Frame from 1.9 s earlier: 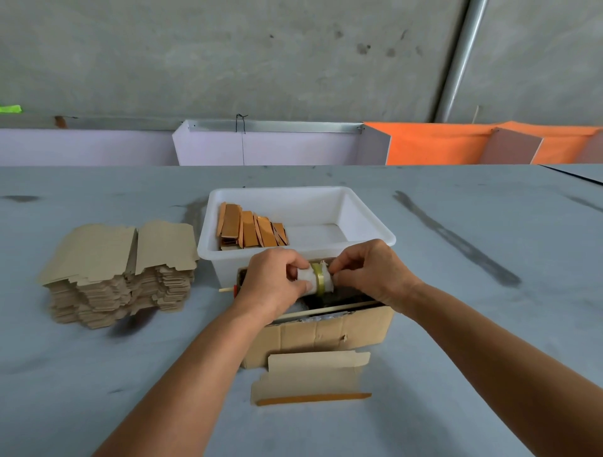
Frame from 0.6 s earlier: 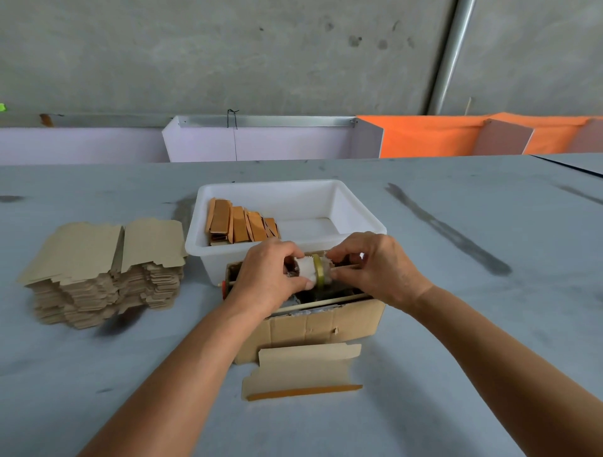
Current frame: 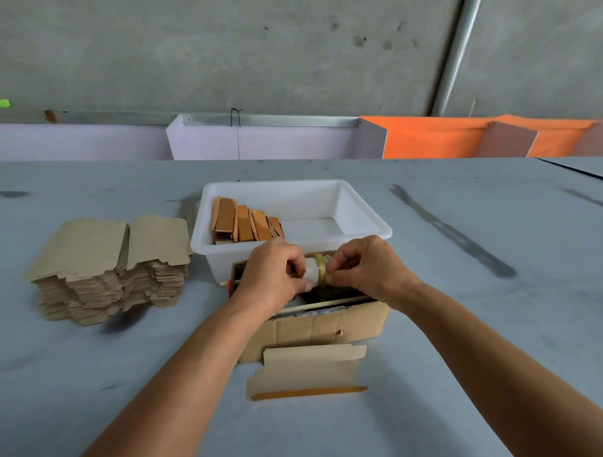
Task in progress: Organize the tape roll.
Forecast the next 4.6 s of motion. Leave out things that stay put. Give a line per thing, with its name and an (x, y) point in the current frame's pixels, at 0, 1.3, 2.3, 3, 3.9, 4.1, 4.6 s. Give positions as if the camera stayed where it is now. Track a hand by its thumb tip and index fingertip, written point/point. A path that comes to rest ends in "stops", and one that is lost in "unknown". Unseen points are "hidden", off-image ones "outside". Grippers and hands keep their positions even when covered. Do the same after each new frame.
left hand: (312, 286)/(306, 275) (321, 283)/(308, 255) (321, 279)/(313, 258) (320, 277)/(314, 253) (324, 278)/(314, 256) (323, 276)/(314, 258) (320, 278)/(315, 253)
right hand: (326, 280)/(327, 277) (320, 270)/(321, 270) (313, 273)/(314, 267) (316, 272)/(318, 269) (322, 252)/(328, 262) (325, 264)/(319, 262) (330, 267)/(335, 274)

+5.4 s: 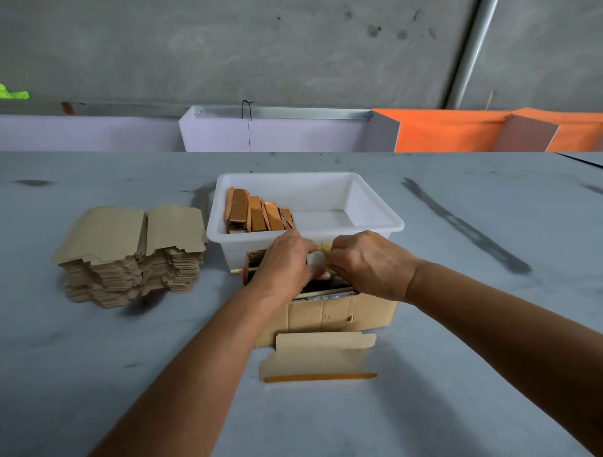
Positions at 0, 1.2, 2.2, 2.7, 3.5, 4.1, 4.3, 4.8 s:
left hand: (329, 264)/(322, 255) (329, 262)/(322, 260) (325, 250)/(320, 253) (326, 250)/(321, 252) (327, 256)/(324, 253) (334, 269)/(326, 255) stops
right hand: (335, 260)/(342, 266) (328, 258)/(337, 261) (338, 259)/(335, 261) (337, 250)/(348, 262) (340, 242)/(334, 239) (334, 250)/(330, 255) (339, 244)/(336, 251) (334, 248)/(331, 253)

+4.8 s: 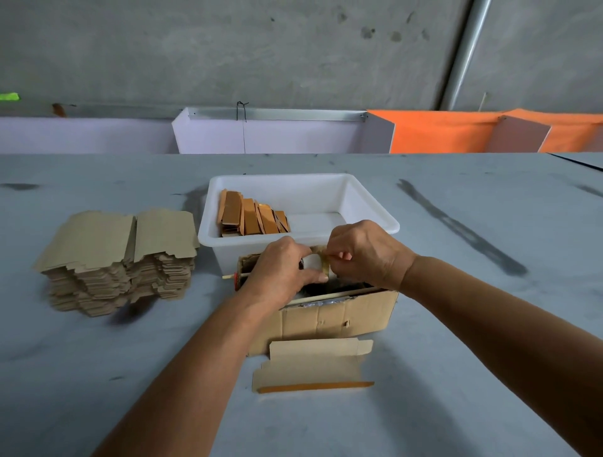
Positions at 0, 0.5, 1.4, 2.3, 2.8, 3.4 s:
left hand: (328, 273)/(320, 262) (325, 275)/(318, 264) (326, 274)/(318, 260) (311, 263)/(309, 248) (309, 266)/(307, 256) (307, 256)/(308, 247)
right hand: (329, 252)/(326, 257) (326, 261)/(328, 264) (325, 258)/(326, 259) (345, 253)/(334, 250) (343, 262)/(333, 259) (334, 255)/(355, 277)

